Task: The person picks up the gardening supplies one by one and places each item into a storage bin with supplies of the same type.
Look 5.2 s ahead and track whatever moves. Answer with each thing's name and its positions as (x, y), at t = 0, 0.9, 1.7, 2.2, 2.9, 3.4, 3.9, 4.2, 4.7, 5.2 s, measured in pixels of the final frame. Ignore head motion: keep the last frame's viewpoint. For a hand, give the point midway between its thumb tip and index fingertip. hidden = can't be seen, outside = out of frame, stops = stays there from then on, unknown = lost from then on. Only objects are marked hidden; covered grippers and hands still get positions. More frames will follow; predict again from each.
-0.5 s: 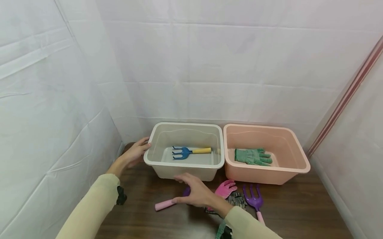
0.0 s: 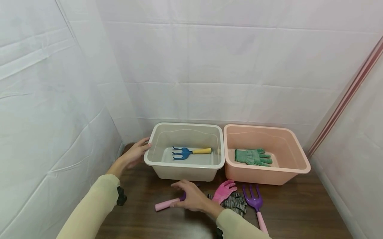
purple hand rake with pink handle: (181, 199) (181, 199) (180, 200) (180, 200) (179, 200) (179, 199) (179, 200) (179, 199) (181, 197) (188, 191)
right hand: (169, 191) (171, 197) (171, 198) (171, 198) (173, 198) (172, 198) (172, 198) (172, 198) (172, 196) (178, 190)

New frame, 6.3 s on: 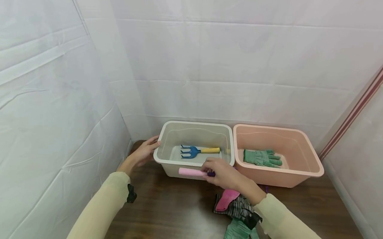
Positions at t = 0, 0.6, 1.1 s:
purple hand rake with pink handle: (209, 173) (210, 163) (210, 155)
right hand: (197, 173) (198, 162) (199, 154)

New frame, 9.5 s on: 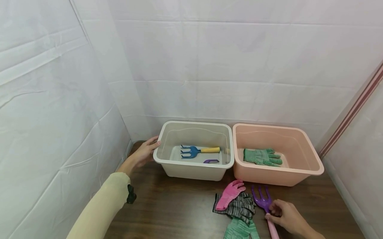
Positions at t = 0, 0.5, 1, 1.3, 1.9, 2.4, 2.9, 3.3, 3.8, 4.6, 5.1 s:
purple hand rake with pink handle: (268, 212) (271, 211) (274, 209) (275, 207) (277, 205) (278, 201) (268, 196) (260, 193) (248, 190) (232, 185) (227, 182)
right hand: (260, 208) (262, 207) (265, 205) (266, 203) (269, 202) (270, 197) (261, 193) (253, 190) (242, 186) (227, 182) (222, 179)

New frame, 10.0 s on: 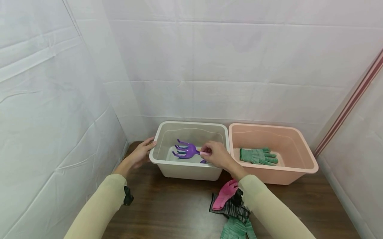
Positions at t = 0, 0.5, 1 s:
purple hand rake with pink handle: (201, 153) (196, 156) (191, 160)

